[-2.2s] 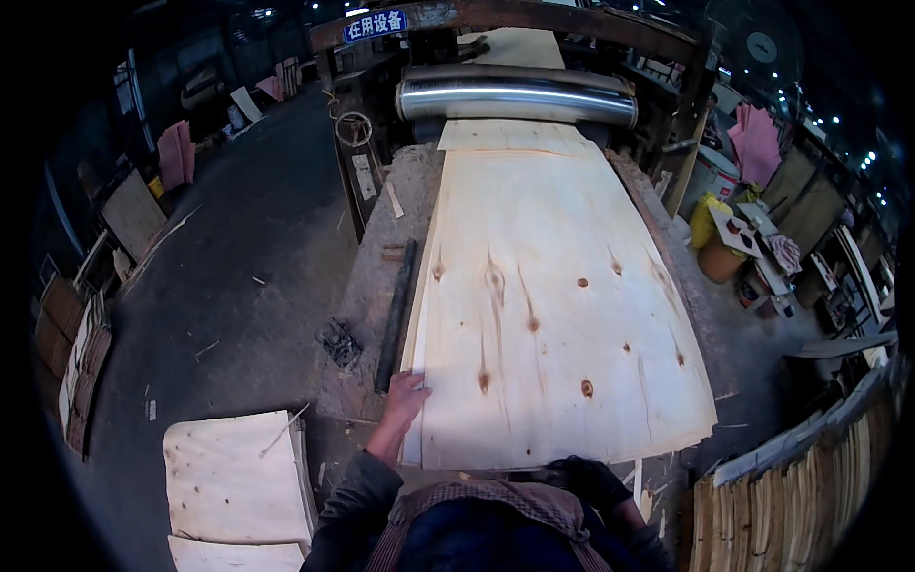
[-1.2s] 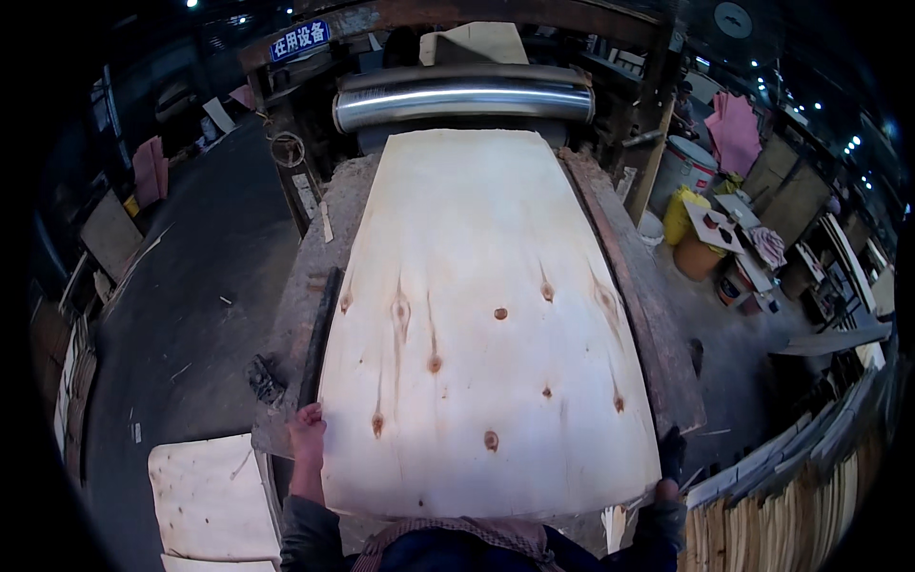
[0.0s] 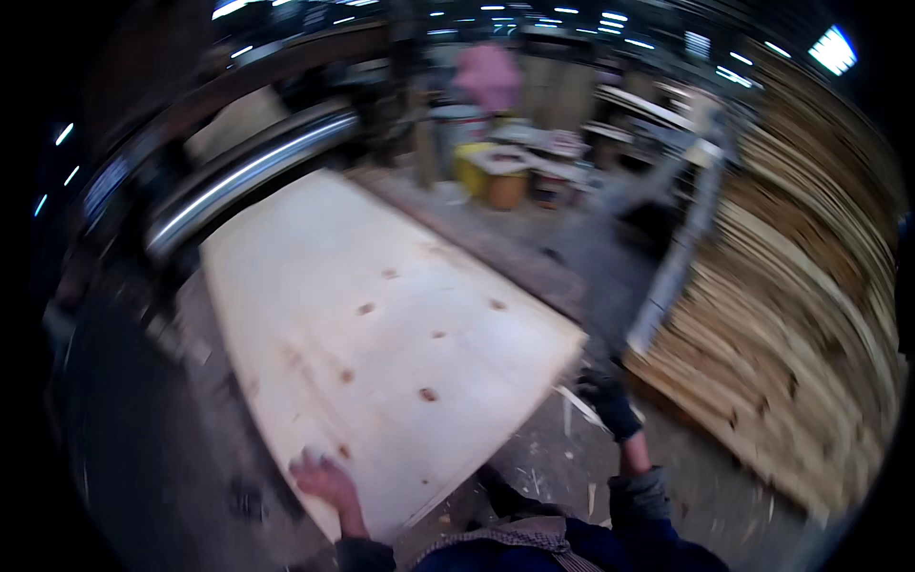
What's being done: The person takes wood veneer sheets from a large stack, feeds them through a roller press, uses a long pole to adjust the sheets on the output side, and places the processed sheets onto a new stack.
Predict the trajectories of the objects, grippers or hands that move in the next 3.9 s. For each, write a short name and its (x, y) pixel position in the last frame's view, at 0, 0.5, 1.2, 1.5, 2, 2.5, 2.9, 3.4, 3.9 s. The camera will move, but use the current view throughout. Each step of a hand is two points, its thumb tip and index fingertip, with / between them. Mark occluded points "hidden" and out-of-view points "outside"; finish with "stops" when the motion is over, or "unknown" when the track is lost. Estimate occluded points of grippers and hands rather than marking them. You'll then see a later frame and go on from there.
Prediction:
left hand: (323, 462)/(303, 454) (324, 441)/(304, 434) (780, 491)/(782, 483) (821, 484)/(822, 481) unknown
right hand: (585, 393)/(583, 385) (660, 499)/(662, 485) unknown

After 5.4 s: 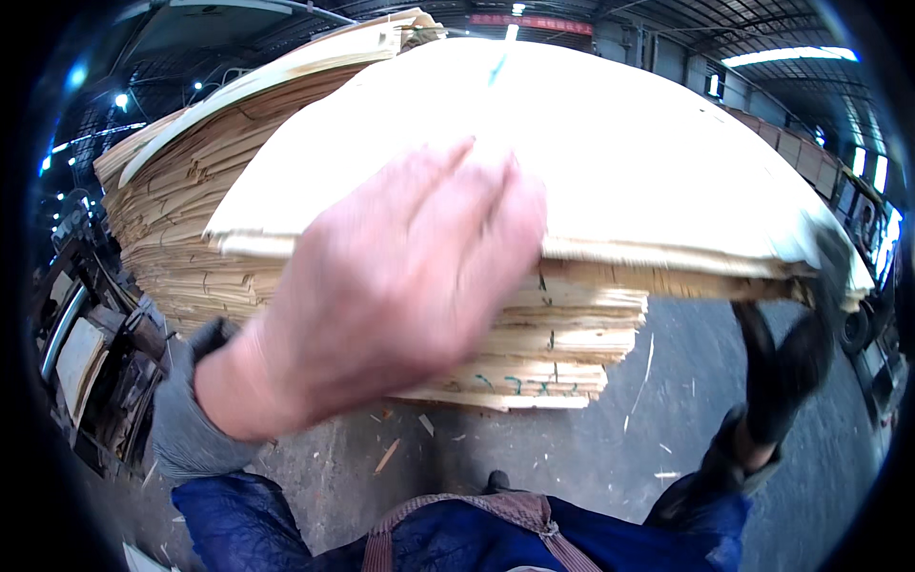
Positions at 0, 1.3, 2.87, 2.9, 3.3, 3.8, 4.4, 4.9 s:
bundle of pale veneer sheets: (543, 164) (510, 199) (66, 362) (65, 359) (56, 351) (58, 345) (64, 356) (69, 351)
left hand: (494, 217)/(517, 169) (446, 222)/(443, 212) (78, 397)/(77, 381) (77, 395)/(75, 380) (61, 382)/(59, 373) (59, 366)/(58, 360) (60, 371)/(62, 369) (71, 389)/(74, 392)

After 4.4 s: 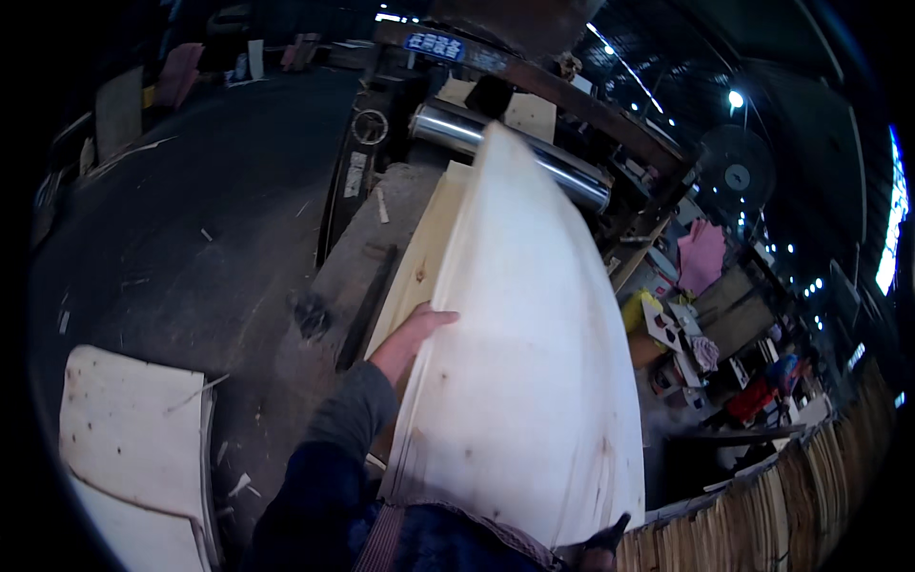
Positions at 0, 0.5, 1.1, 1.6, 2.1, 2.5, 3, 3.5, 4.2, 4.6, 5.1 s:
bundle of pale veneer sheets: (522, 343) (523, 293) (604, 370) (605, 379) (544, 326) stops
veneer sheet with arched crack: hidden hidden (634, 384) (632, 396) (585, 301) (566, 258) (548, 230) (546, 199) hidden hidden hidden
veneer sheet with central brown streak: hidden hidden hidden hidden hidden (498, 420) (498, 420) (529, 317) (534, 273) (527, 242) (526, 211)
plain pale veneer sheet: hidden hidden hidden hidden hidden hidden hidden hidden (484, 423) (484, 423) (518, 333)
left hand: (457, 318)/(467, 312) (421, 287)/(418, 290) (538, 375)/(544, 351) (565, 400)/(574, 380) (427, 275)/(434, 264) (386, 326)/(377, 313) (392, 381)/(375, 352) (387, 357)/(392, 342) (386, 362)/(374, 337) (386, 397)/(372, 366) (404, 382)/(401, 352)

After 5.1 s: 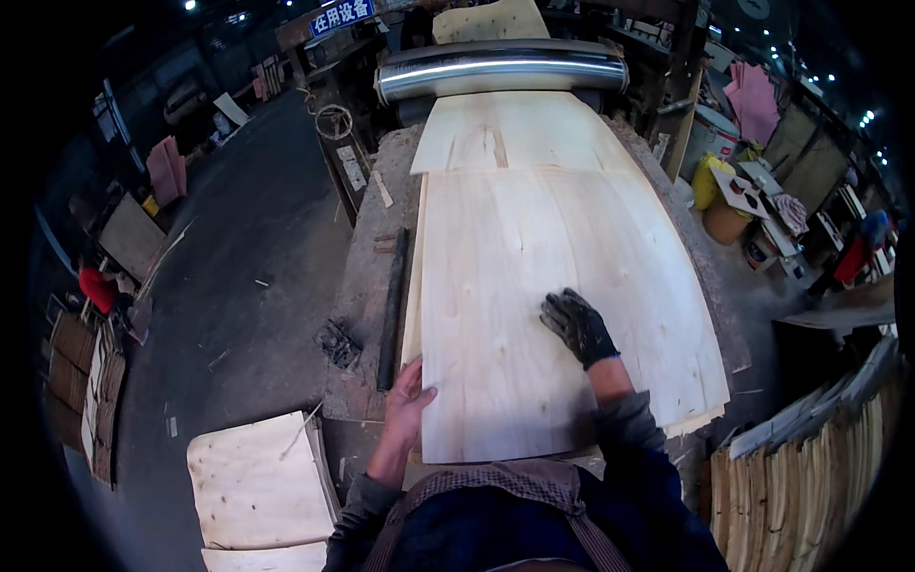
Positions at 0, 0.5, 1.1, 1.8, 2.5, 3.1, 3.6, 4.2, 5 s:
plain pale veneer sheet: (550, 293) (537, 261) (533, 181) (507, 117) hidden hidden hidden hidden hidden
pale veneer sheet with faint bands: hidden hidden (546, 368) (537, 273) (524, 211) (517, 135) (517, 135) hidden hidden
veneer sheet with two dark knots: hidden hidden hidden hidden (549, 400) (551, 292) (532, 262) (543, 185) (504, 116)
veneer sheet with one dark knot: hidden hidden hidden hidden hidden hidden hidden (546, 371) (547, 271)
left hand: (435, 392)/(425, 359) (433, 371)/(421, 327) (442, 395)/(417, 368) (417, 385)/(407, 361) (423, 392)/(403, 366) (425, 400)/(411, 377) (418, 379)/(410, 342) (436, 403)/(413, 378) (427, 393)/(425, 365)
right hand: (572, 298)/(564, 289) (615, 438)/(594, 443) (580, 266)/(572, 268) (567, 425)/(551, 422) (580, 337)/(571, 340) (534, 339)/(516, 331) (599, 440)/(585, 454) (569, 279)/(555, 292) (578, 441)/(561, 444)

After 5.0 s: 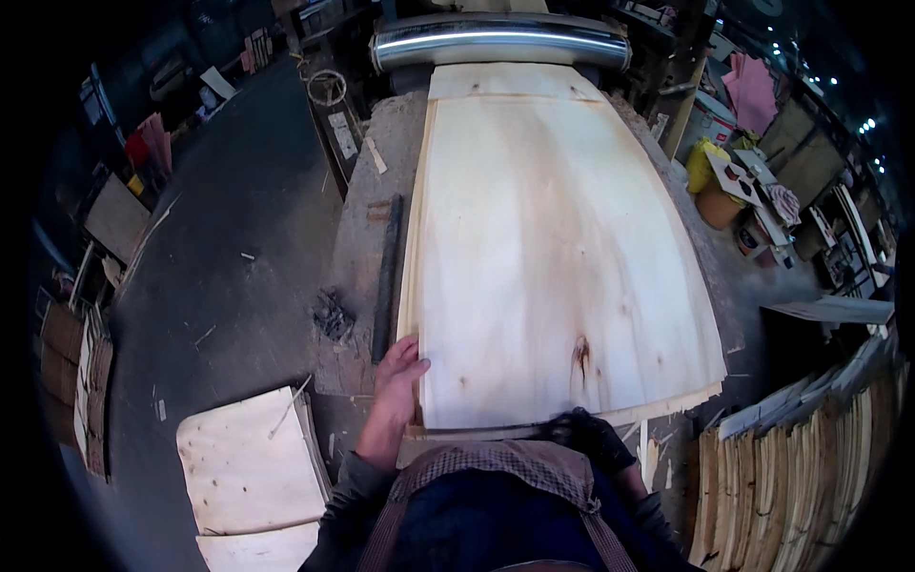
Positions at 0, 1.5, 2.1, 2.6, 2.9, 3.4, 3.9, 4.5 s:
veneer sheet with one dark knot: (550, 240) (536, 113) (536, 113) hidden hidden hidden hidden hidden
brown-streaked veneer sheet: hidden (552, 278) (539, 227) (549, 182) (551, 134) (521, 89) hidden hidden
veneer sheet with small round knots: hidden hidden hidden (541, 380) (541, 380) (553, 254) (551, 230) (541, 150)
left hand: (426, 365)/(423, 336) (425, 369)/(407, 342) (420, 332)/(410, 291) (407, 341)/(386, 316) (438, 371)/(411, 342) (430, 355)/(427, 331) (422, 345)/(421, 318) (426, 367)/(415, 338)
right hand: (578, 415)/(561, 418) (526, 259)/(515, 253) (608, 401)/(584, 408) (597, 314)/(575, 313) (566, 227)/(548, 225) (571, 401)/(553, 399) (610, 410)/(598, 418) (562, 242)/(543, 244)

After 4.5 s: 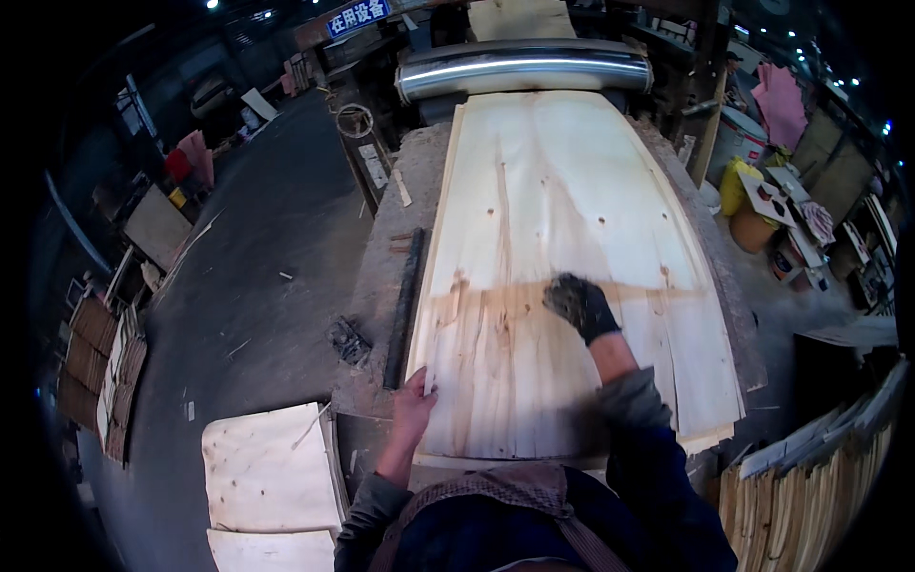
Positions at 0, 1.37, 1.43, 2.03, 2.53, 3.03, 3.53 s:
streaked veneer sheet with split edge: (558, 365) (563, 233) (561, 232) (585, 146) (518, 119) hidden hidden
veneer sheet with two brown scars: hidden (526, 423) (526, 423) (526, 423) (562, 280) (555, 250) (546, 179)
left hand: (435, 395)/(426, 367) (432, 376)/(416, 353) (441, 386)/(423, 360) (448, 396)/(429, 366) (449, 382)/(441, 345) (422, 355)/(413, 327) (450, 400)/(424, 370)
right hand: (576, 278)/(558, 279) (565, 393)/(558, 385) (559, 376)/(551, 367) (553, 222)/(539, 217) (541, 428)/(523, 425) (599, 407)/(589, 407) (576, 273)/(570, 277)

